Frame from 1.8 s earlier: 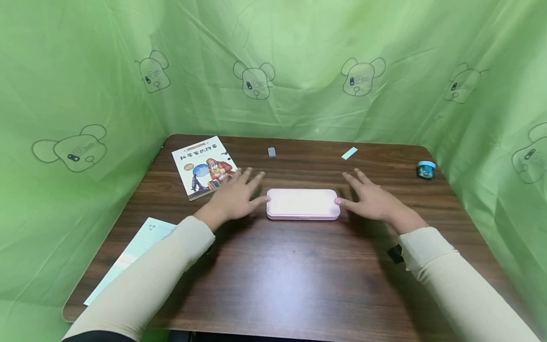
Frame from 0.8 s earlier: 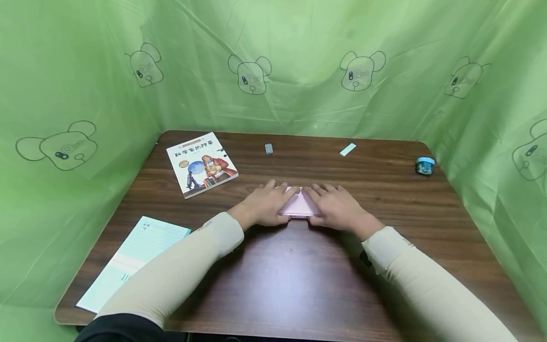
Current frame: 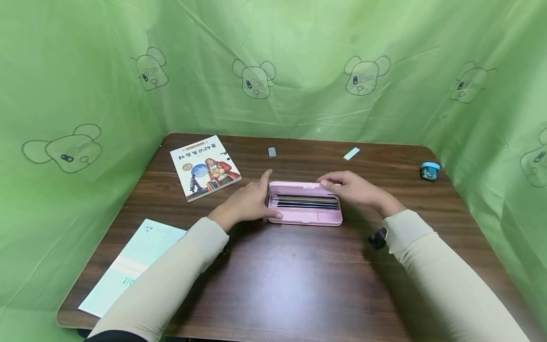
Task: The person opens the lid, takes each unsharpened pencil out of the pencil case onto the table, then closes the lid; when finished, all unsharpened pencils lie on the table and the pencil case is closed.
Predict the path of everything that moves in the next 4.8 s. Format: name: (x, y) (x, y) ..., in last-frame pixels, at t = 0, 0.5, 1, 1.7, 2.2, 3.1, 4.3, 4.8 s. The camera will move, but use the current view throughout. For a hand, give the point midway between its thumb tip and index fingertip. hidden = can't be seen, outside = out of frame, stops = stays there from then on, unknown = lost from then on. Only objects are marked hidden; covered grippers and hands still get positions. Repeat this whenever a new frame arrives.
black pencil: hidden hidden hidden hidden hidden (303, 209) (369, 176) (368, 181)
left hand: (277, 193) (273, 209) stops
right hand: (318, 183) (323, 161) (321, 167) (328, 184) (320, 206) (319, 205) (385, 178) (382, 184)

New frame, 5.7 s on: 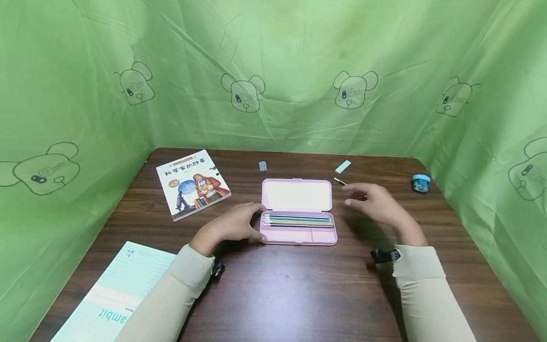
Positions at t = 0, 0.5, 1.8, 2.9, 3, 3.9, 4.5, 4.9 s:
yellow pencil: (299, 225) (298, 225) (344, 187) (354, 197) stops
purple pencil: hidden hidden hidden hidden hidden (297, 225) (297, 224) (327, 190)
right hand: (344, 198) (315, 226) (358, 198) (366, 204) (364, 202) (315, 225) (318, 227) (344, 203)

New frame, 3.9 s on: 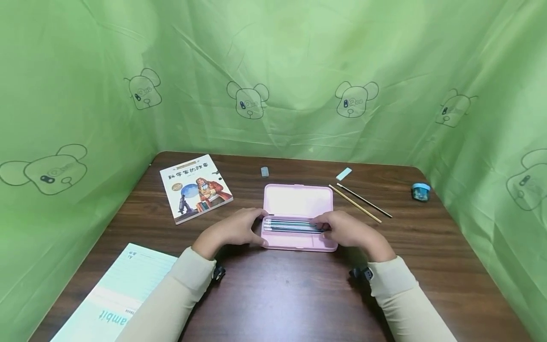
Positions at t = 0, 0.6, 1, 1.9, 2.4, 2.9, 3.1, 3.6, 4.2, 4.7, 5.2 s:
purple pencil: (298, 229) (298, 228) (329, 195) (356, 199) stops
dark gray pencil: hidden hidden hidden hidden hidden hidden (299, 229) (298, 229) (298, 227) (324, 194) (360, 197)
right hand: (316, 230) (319, 232) (345, 209) (366, 209) (366, 210) (364, 207) (350, 205) (317, 230) (315, 231) (338, 207) (371, 208)

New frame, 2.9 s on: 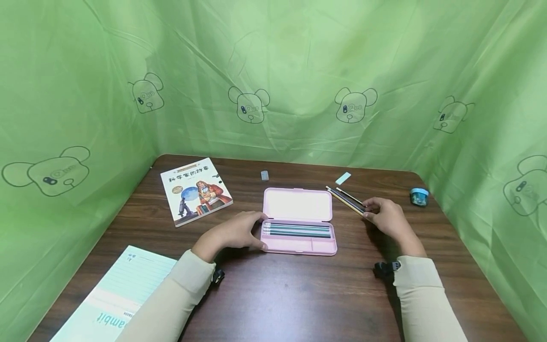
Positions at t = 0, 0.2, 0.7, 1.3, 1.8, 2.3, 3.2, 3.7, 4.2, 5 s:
dark gray pencil: hidden (298, 233) (297, 232) (298, 230) (323, 197) (359, 201) (358, 204) stops
right hand: (363, 211) (349, 209) (316, 233) (314, 235) (337, 210) (370, 212) (371, 216) (370, 213) (323, 222) (315, 235)

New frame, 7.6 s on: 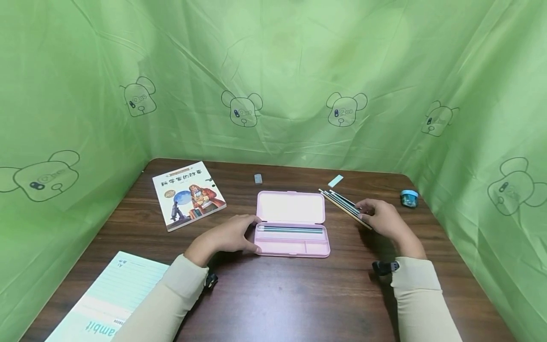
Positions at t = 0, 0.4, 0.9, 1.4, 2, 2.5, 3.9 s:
teal pencil: (292, 232) (292, 232) (291, 231) (291, 231) (314, 199) (336, 196) (341, 214)
right hand: (357, 213) (310, 230) (304, 240) (304, 241) (327, 209) (347, 205) (344, 218)

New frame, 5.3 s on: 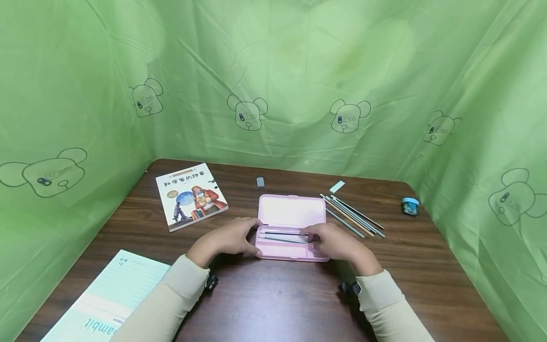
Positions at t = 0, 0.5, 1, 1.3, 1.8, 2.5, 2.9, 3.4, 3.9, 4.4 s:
pale green pencil: (291, 240) (292, 241) (292, 242) (291, 241) (322, 200) (342, 210) (341, 213) (344, 216) (345, 217) hidden
right hand: (306, 241) (306, 242) (306, 244) (305, 242) (336, 211) (351, 220) (352, 221) (351, 222) (349, 221) (321, 225)

